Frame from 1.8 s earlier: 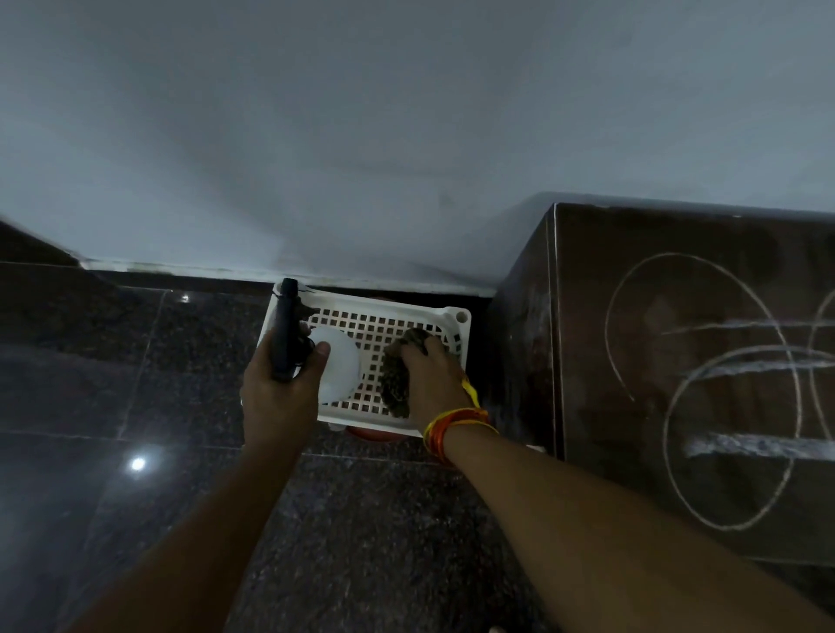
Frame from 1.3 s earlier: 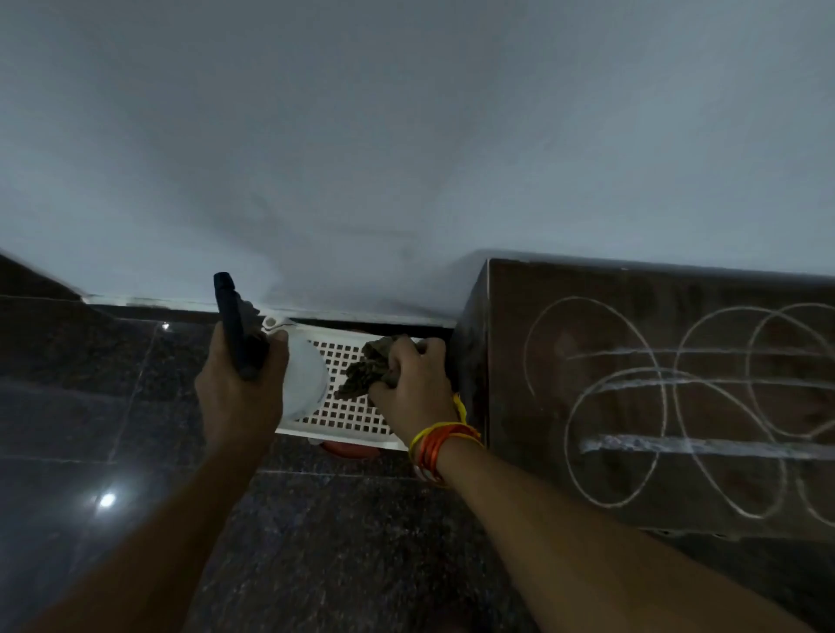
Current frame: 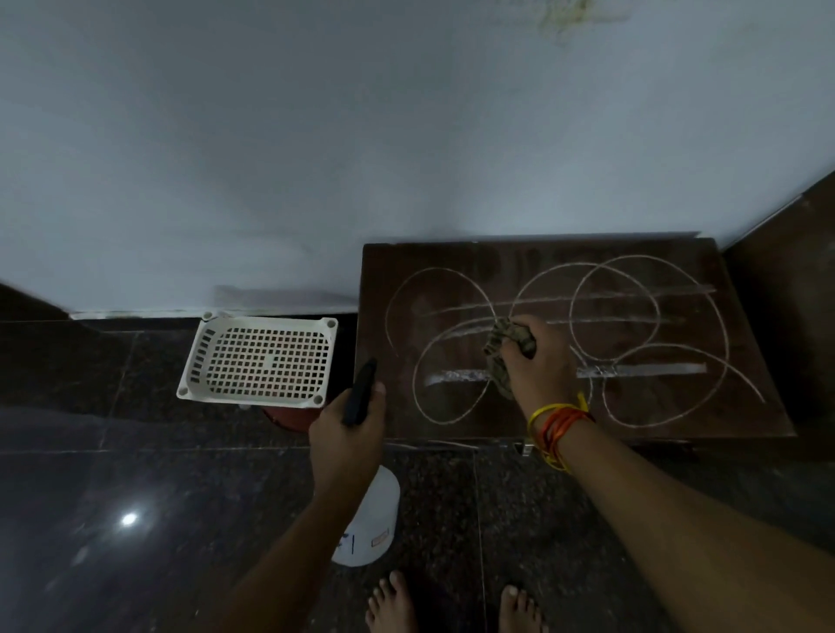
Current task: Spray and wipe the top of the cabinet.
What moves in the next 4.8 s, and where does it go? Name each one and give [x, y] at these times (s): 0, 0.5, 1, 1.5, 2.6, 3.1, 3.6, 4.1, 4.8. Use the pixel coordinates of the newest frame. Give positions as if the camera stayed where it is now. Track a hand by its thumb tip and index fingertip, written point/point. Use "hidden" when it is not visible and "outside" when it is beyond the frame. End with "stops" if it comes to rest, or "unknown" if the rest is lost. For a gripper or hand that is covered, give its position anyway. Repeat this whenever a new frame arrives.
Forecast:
white spray bottle with black nozzle: [373, 509] [400, 520] [397, 577] [335, 616] [436, 496] [412, 480] [355, 493] [337, 472] [317, 467]
olive green patterned cloth: [504, 350] [519, 361] [544, 374] [513, 377] [516, 376] [501, 365] [459, 386] [438, 369] [417, 377]
left hand: [377, 388]/[380, 412] [415, 391]/[413, 426] [430, 450]/[422, 477] [353, 484]/[352, 514] [431, 366]/[434, 405] [402, 350]/[407, 387] [354, 376]/[355, 409] [340, 358]/[344, 389] [320, 349]/[324, 382]
right hand: [506, 340]/[506, 323] [522, 353]/[525, 334] [550, 366]/[552, 349] [514, 369]/[519, 353] [524, 366]/[530, 351] [496, 363]/[506, 341] [426, 415]/[440, 380] [407, 400]/[420, 360] [384, 410]/[395, 367]

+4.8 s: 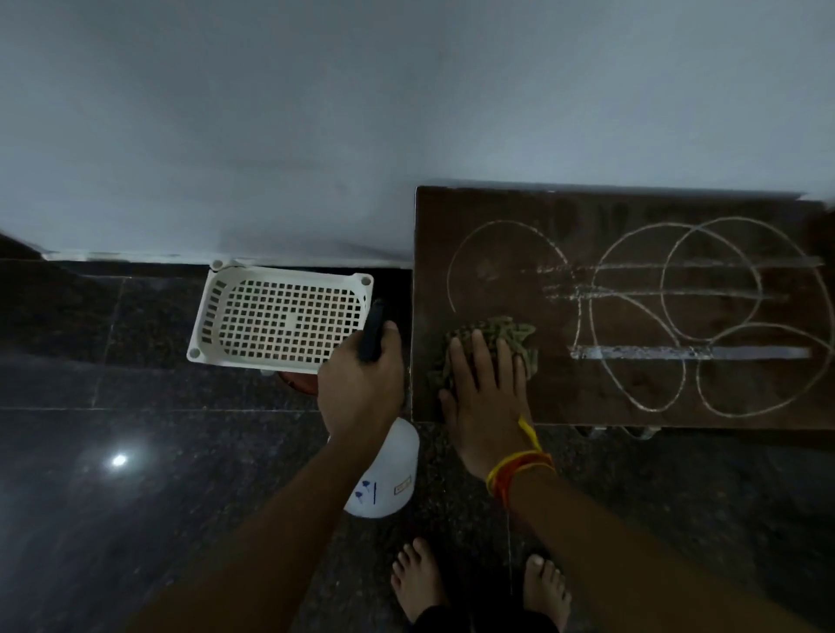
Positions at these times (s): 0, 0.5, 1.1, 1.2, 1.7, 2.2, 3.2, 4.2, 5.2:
white spray bottle with black nozzle: [391, 463] [374, 450] [368, 400] [366, 399] [371, 376] [370, 353] [384, 351] [409, 395] [466, 471]
olive green patterned cloth: [488, 352] [463, 363] [455, 313] [451, 278] [454, 273] [452, 244] [459, 218] [518, 279] [519, 337]
left hand: [388, 319]/[393, 360] [372, 308]/[375, 351] [372, 276]/[373, 308] [371, 274]/[374, 308] [368, 259]/[373, 293] [368, 234]/[374, 267] [383, 237]/[388, 267] [410, 257]/[414, 299] [455, 317]/[460, 358]
right hand: [448, 389]/[460, 340] [426, 404]/[439, 356] [417, 346]/[430, 304] [415, 310]/[428, 268] [415, 305]/[429, 266] [418, 269]/[431, 233] [425, 241]/[439, 203] [483, 309]/[498, 269] [487, 374]/[494, 326]

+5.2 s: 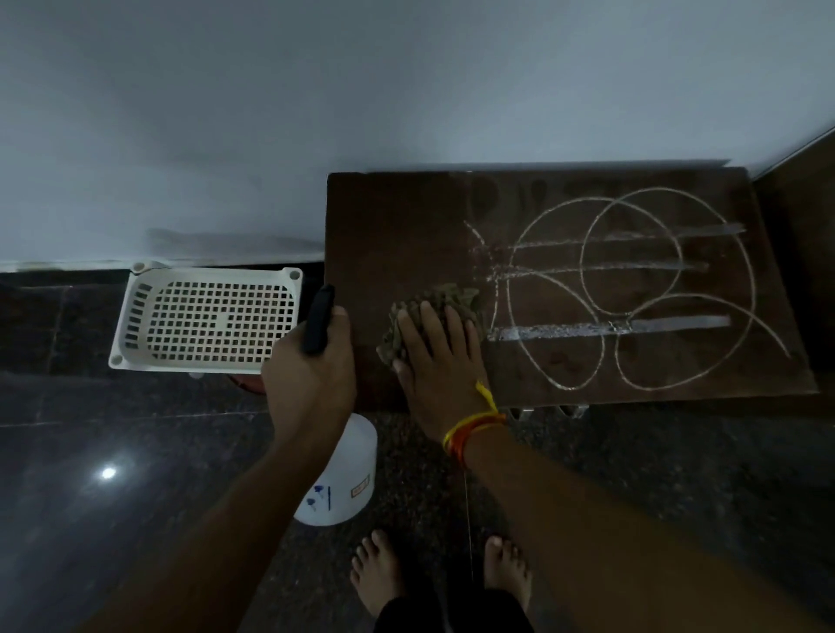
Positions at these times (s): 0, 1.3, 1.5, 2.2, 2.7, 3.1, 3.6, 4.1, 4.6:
white spray bottle with black nozzle: [350, 463] [428, 453] [430, 450] [439, 376] [440, 337] [439, 318] [440, 309] [461, 314] [480, 348]
olive green patterned cloth: [432, 322] [498, 352] [499, 345] [490, 266] [491, 231] [492, 240] [484, 201] [495, 204] [510, 243]
left hand: [337, 304]/[347, 347] [422, 289]/[432, 327] [427, 285]/[436, 324] [434, 225]/[442, 259] [437, 187]/[443, 225] [432, 175]/[439, 207] [432, 172]/[438, 203] [450, 174]/[457, 209] [468, 200]/[476, 232]
right hand: [401, 361]/[406, 312] [459, 383]/[473, 335] [458, 376]/[473, 327] [458, 295]/[471, 252] [456, 262]/[472, 221] [460, 271]/[474, 230] [449, 230]/[463, 191] [463, 236]/[475, 196] [480, 277]/[492, 236]

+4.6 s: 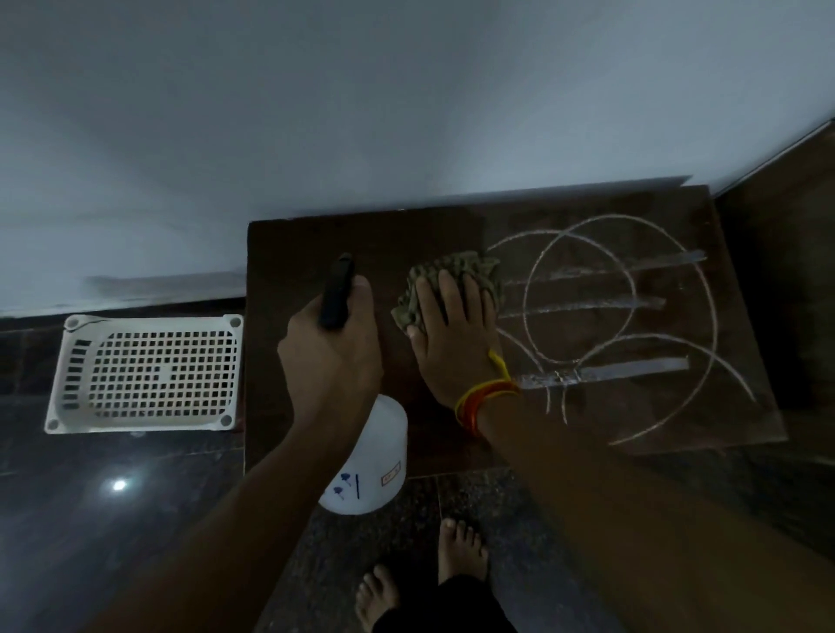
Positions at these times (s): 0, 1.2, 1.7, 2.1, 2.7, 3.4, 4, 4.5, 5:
white spray bottle with black nozzle: [377, 449] [420, 592] [443, 574] [442, 581] [563, 597] outside outside outside outside
olive green patterned cloth: [447, 288] [465, 391] [474, 387] [477, 405] [610, 364] [815, 311] [751, 341] [687, 352] [767, 347]
left hand: [363, 275]/[372, 312] [412, 392]/[428, 427] [424, 386]/[436, 424] [428, 387]/[436, 426] [548, 394]/[556, 436] [680, 457]/[671, 507] [607, 498]/[612, 557] [534, 485]/[528, 534] [647, 559]/[653, 622]
right hand: [416, 328]/[428, 281] [422, 432]/[433, 379] [433, 430]/[440, 376] [450, 462]/[449, 410] [623, 392]/[619, 343] [814, 341]/outside [752, 363]/[777, 313] [682, 373]/[704, 322] [765, 370]/[797, 323]

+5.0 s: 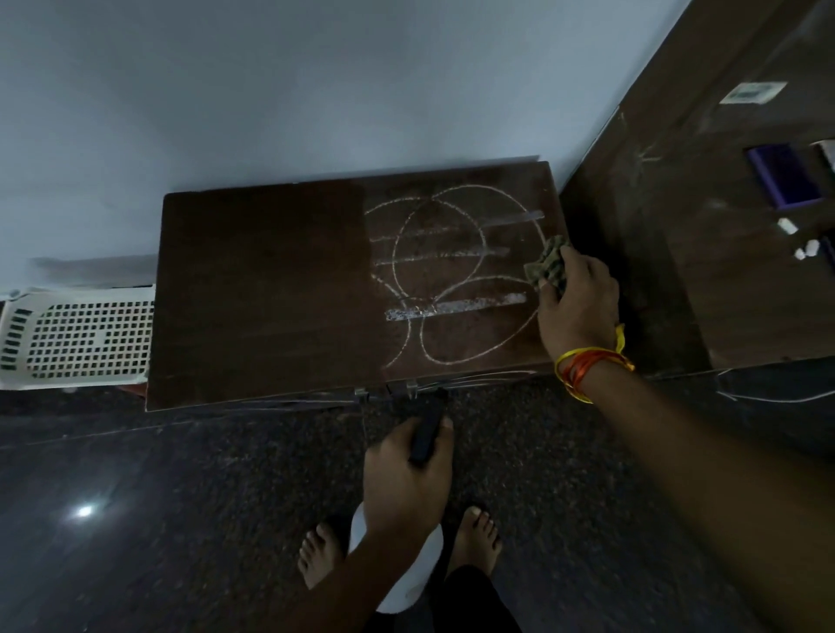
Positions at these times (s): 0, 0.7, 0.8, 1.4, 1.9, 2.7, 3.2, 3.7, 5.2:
white spray bottle with black nozzle: [415, 565] [539, 427] [544, 411] [480, 447] [359, 446] [335, 412] [325, 394] [293, 351] [298, 262]
olive green patterned cloth: [549, 265] [619, 241] [617, 237] [525, 287] [433, 326] [407, 295] [405, 287] [396, 280] [381, 206]
left hand: [446, 422]/[439, 461] [549, 294]/[551, 335] [550, 278]/[554, 318] [469, 327]/[477, 357] [346, 327]/[353, 361] [330, 295]/[336, 324] [322, 274]/[328, 305] [288, 220]/[297, 252] [283, 154]/[289, 171]
right hand: [548, 282]/[568, 245] [616, 257]/[637, 219] [615, 253]/[636, 214] [525, 310]/[536, 270] [403, 363]/[413, 327] [374, 335]/[383, 294] [370, 328]/[377, 286] [364, 314]/[374, 273] [352, 240]/[361, 203]

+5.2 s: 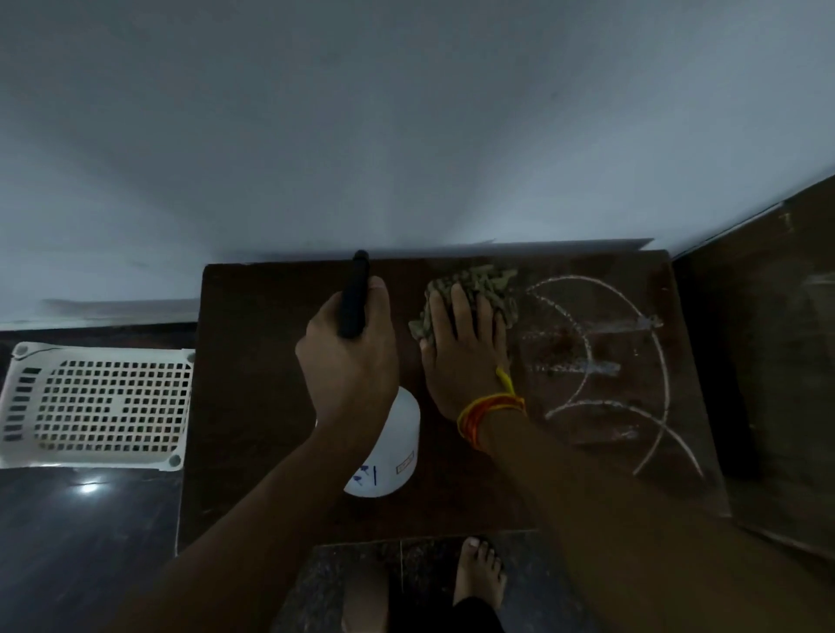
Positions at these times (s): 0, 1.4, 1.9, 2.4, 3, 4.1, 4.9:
white spray bottle with black nozzle: [394, 439] [437, 465] [460, 460] [482, 470] [476, 505] outside outside
olive green patterned cloth: [466, 300] [475, 274] [496, 273] [505, 289] [519, 292] [567, 469] [583, 423]
left hand: [377, 280]/[386, 307] [418, 304]/[425, 334] [439, 297]/[448, 330] [450, 307]/[464, 340] [442, 337]/[457, 366] [534, 458]/[548, 501] [584, 452]/[590, 492]
right hand: [427, 340]/[440, 293] [440, 309]/[450, 264] [461, 309]/[472, 263] [470, 322]/[479, 275] [485, 330]/[494, 282] [524, 519]/[534, 463] [545, 470]/[553, 418]

